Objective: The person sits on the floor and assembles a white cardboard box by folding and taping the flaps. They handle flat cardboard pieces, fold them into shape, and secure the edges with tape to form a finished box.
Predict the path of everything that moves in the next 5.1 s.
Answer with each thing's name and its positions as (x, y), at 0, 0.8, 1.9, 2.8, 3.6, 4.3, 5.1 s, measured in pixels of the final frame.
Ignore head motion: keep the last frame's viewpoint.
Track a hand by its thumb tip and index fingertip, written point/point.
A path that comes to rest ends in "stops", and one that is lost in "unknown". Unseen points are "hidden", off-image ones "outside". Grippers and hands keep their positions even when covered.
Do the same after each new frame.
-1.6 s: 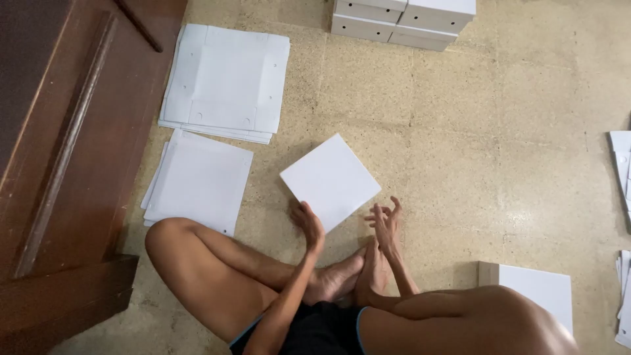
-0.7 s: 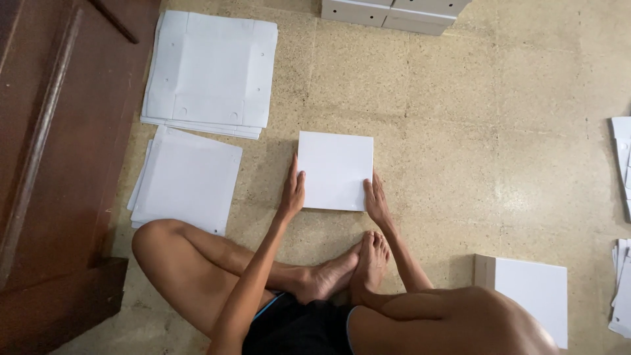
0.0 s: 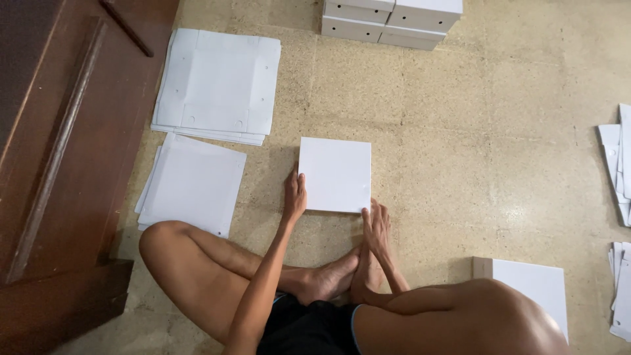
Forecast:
white assembled cardboard box: (335, 176) (335, 174) (345, 175) (499, 191) (512, 223) (504, 231) (502, 230)
left hand: (301, 174)/(298, 164) (301, 201)/(303, 197) (322, 166)/(315, 168) (520, 170)/(511, 159) (545, 189)/(527, 187) (538, 200)/(519, 198) (507, 273)/(492, 253)
right hand: (361, 208)/(373, 196) (365, 178)/(370, 162) (379, 180)/(381, 172) (564, 231)/(565, 225) (578, 256)/(577, 255) (578, 259)/(569, 263) (569, 266)/(570, 265)

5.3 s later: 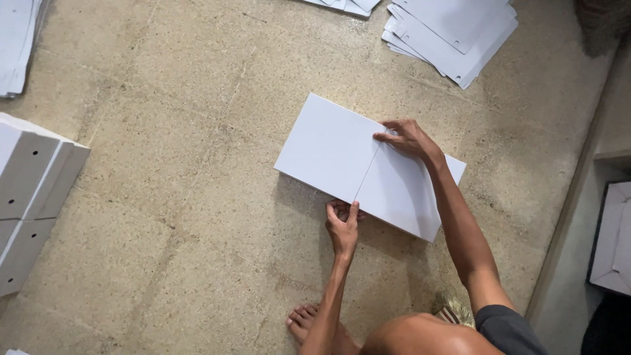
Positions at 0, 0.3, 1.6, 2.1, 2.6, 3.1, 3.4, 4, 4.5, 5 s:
white assembled cardboard box: (330, 148) (331, 146) (337, 116) stops
right hand: (374, 137)/(373, 128) (372, 137)/(373, 128) outside outside/(152, 344) outside outside outside outside outside outside

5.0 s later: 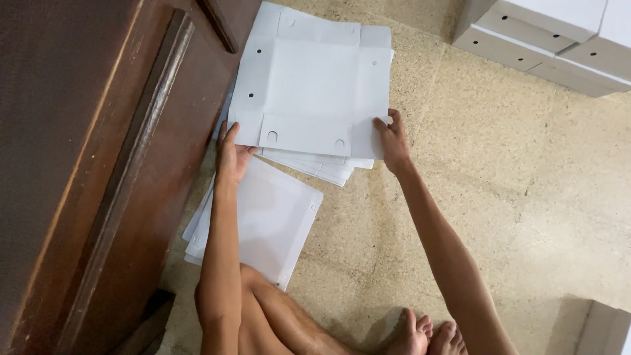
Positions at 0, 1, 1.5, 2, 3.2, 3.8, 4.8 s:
white and grey cardboard box blank: (312, 84) (351, 87) (459, 139) outside (507, 278) (530, 291) outside
left hand: (238, 121)/(233, 118) (282, 136)/(259, 111) (340, 174)/(317, 136) (488, 260)/(476, 215) (413, 266)/(396, 244) (427, 274)/(405, 245) (495, 270)/(502, 245)
right hand: (377, 120)/(381, 111) (437, 111)/(438, 93) (547, 149)/(551, 120) outside (516, 311)/(514, 298) (539, 312)/(536, 302) outside

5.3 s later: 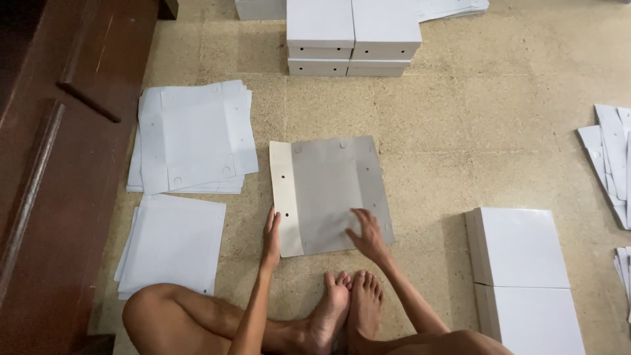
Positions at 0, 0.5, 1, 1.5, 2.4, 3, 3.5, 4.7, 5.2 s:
left hand: (279, 215)/(272, 207) (286, 219)/(278, 199) (314, 223)/(304, 194) (333, 223)/(320, 197) (347, 220)/(342, 191) stops
right hand: (347, 232)/(350, 210) (375, 226)/(388, 212) (356, 235)/(358, 216) (340, 234)/(349, 218) (342, 200)/(351, 181) (339, 229)/(352, 208) (345, 185)/(359, 169) (343, 244)/(357, 225) (315, 180)/(316, 160)

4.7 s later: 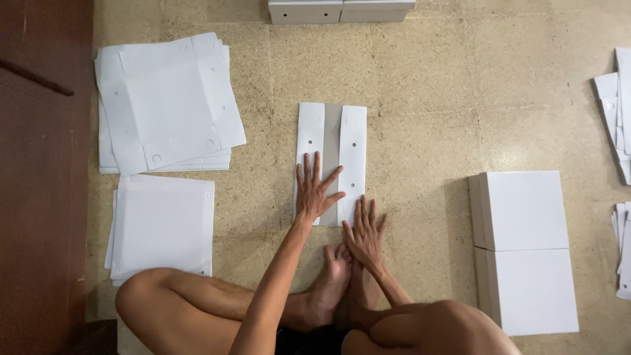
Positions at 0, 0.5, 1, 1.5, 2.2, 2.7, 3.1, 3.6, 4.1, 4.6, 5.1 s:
left hand: (345, 193)/(342, 165) (346, 192)/(341, 167) (344, 192)/(340, 166) (340, 187)/(329, 158) (307, 187)/(298, 165) (308, 225)/(297, 202) (310, 137)/(303, 117) (309, 193)/(301, 170) (337, 197)/(318, 168) (353, 174)/(346, 145) (353, 172)/(346, 145)
right hand: (342, 219)/(356, 198) (309, 151)/(310, 128) (298, 146)/(295, 125) (308, 133)/(305, 115) (309, 135)/(304, 116) (309, 136)/(305, 116) (310, 137)/(305, 116) (309, 136)/(304, 117) (350, 122)/(360, 100) (349, 153)/(357, 132) (355, 242)/(360, 218)

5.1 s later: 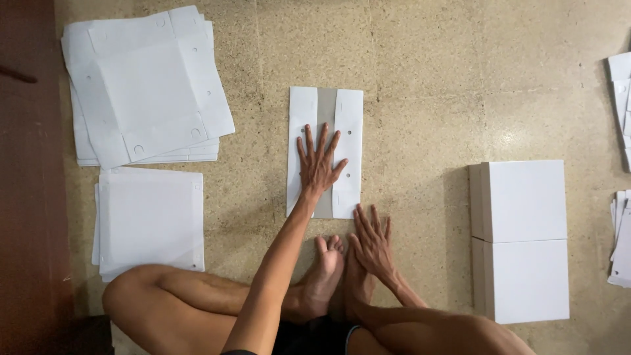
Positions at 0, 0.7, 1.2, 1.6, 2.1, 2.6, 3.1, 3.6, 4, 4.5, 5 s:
left hand: (347, 161)/(340, 133) (349, 162)/(342, 133) (348, 162)/(341, 133) (346, 161)/(340, 133) (348, 162)/(341, 133) (348, 164)/(341, 135) (326, 126)/(312, 100) (311, 129)/(302, 107) (311, 192)/(299, 169) (301, 253)/(289, 228) (301, 225)/(301, 197)
right hand: (349, 235)/(353, 210) (346, 165)/(356, 143) (342, 111)/(355, 91) (334, 201)/(346, 178) (337, 224)/(350, 200) (341, 124)/(353, 105) (341, 108)/(355, 86) (310, 125)/(303, 104) (310, 126)/(303, 106) (306, 138)/(302, 112) (365, 203)/(359, 184)

